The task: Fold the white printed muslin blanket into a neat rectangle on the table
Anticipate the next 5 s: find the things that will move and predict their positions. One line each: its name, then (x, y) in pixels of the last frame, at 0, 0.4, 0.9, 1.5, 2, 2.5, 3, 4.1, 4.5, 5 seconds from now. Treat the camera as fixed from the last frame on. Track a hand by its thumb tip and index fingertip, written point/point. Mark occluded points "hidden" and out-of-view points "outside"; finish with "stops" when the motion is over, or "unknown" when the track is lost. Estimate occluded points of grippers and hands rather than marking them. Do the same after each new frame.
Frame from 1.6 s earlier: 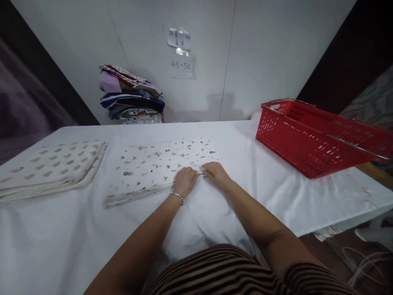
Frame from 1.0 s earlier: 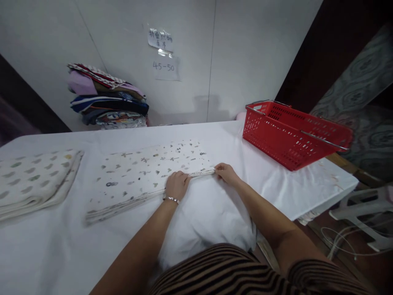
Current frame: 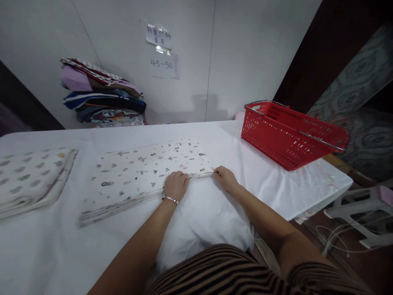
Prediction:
white printed muslin blanket: (150, 175) (151, 174) (150, 173) (149, 173) (150, 174) (148, 174) (160, 169) (165, 174) (161, 178) (161, 177)
left hand: (189, 178)/(188, 178) (189, 178)/(188, 178) (190, 178)/(189, 179) (189, 179)/(188, 180) (188, 180)/(188, 180) (187, 180)/(189, 180) (188, 183)/(189, 182) (159, 200)/(163, 197) (127, 217)/(130, 213) (94, 221)/(102, 218)

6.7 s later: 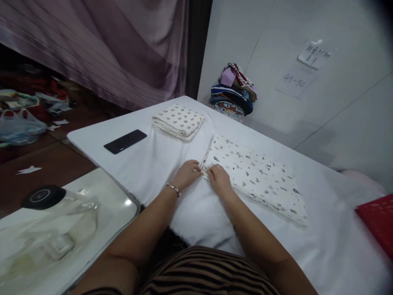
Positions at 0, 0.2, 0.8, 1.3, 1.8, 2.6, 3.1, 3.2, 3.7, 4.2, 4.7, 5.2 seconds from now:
right hand: (209, 171)/(208, 174) (207, 173)/(207, 176) (208, 172)/(208, 174) (208, 171)/(208, 173) (208, 171)/(207, 173) (208, 172)/(207, 171) (205, 175)/(204, 175) (205, 175)/(204, 175) (213, 178)/(210, 172) (238, 188)/(234, 184) (237, 185)/(236, 188) (237, 187)/(235, 188)

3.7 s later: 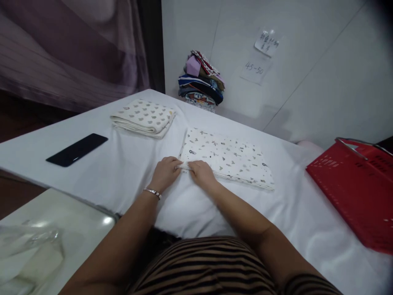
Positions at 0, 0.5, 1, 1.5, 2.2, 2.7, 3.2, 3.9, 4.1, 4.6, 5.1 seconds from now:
right hand: (191, 170)/(188, 165) (216, 174)/(212, 172) (215, 171)/(214, 175) (214, 173)/(214, 175) (215, 172)/(215, 175) (215, 173)/(215, 175) (215, 173)/(215, 176) (215, 172)/(215, 174) (215, 172)/(215, 175) (215, 173)/(215, 175) (216, 176)/(212, 174)

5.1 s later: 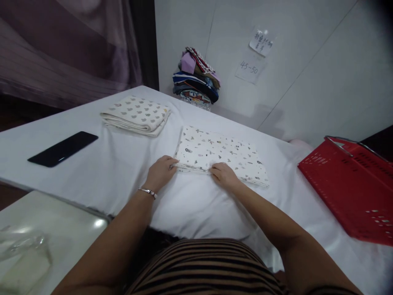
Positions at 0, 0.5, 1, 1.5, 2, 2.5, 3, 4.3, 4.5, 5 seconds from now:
left hand: (175, 166)/(179, 163) (174, 167)/(178, 163) (179, 169)/(185, 161) (207, 171)/(211, 168) (204, 167)/(210, 162) (204, 168)/(210, 163) (204, 169)/(209, 164) (224, 173)/(229, 167) (223, 173)/(228, 167) (231, 180)/(234, 171)
right hand: (213, 174)/(209, 173) (216, 174)/(210, 170) (214, 174)/(209, 171) (217, 173)/(211, 166) (232, 179)/(228, 177) (229, 176)/(226, 177) (227, 175)/(225, 176) (233, 178)/(232, 178) (242, 177)/(240, 179) (245, 181)/(242, 182)

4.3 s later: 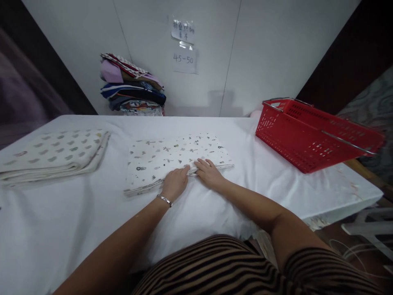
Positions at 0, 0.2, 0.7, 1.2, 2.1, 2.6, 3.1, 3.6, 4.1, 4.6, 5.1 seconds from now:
left hand: (185, 176)/(189, 167) (184, 176)/(189, 167) (194, 179)/(196, 168) (198, 172)/(199, 173) (199, 175)/(201, 168) (203, 173)/(201, 171) (205, 174)/(202, 172) (204, 175)/(201, 173) (172, 184)/(178, 177) (125, 197)/(142, 184) (124, 197)/(141, 184)
right hand: (198, 176)/(197, 175) (205, 171)/(205, 173) (210, 173)/(207, 175) (209, 174)/(209, 176) (226, 167)/(225, 169) (227, 169)/(226, 169) (228, 170)/(225, 170) (228, 170)/(223, 166) (232, 172)/(225, 166) stops

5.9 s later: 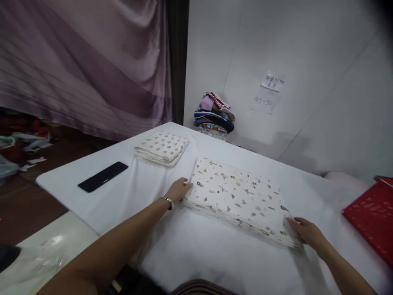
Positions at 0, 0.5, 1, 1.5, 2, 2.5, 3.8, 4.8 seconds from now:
white printed muslin blanket: (238, 199) (242, 200) (254, 208) (259, 208) stops
left hand: (192, 184)/(188, 182) (195, 189)/(189, 195) (214, 207)/(214, 211) (211, 180)/(214, 181) (213, 177)/(215, 177) (212, 177)/(214, 176) (213, 177)/(212, 172) (212, 175)/(212, 173)

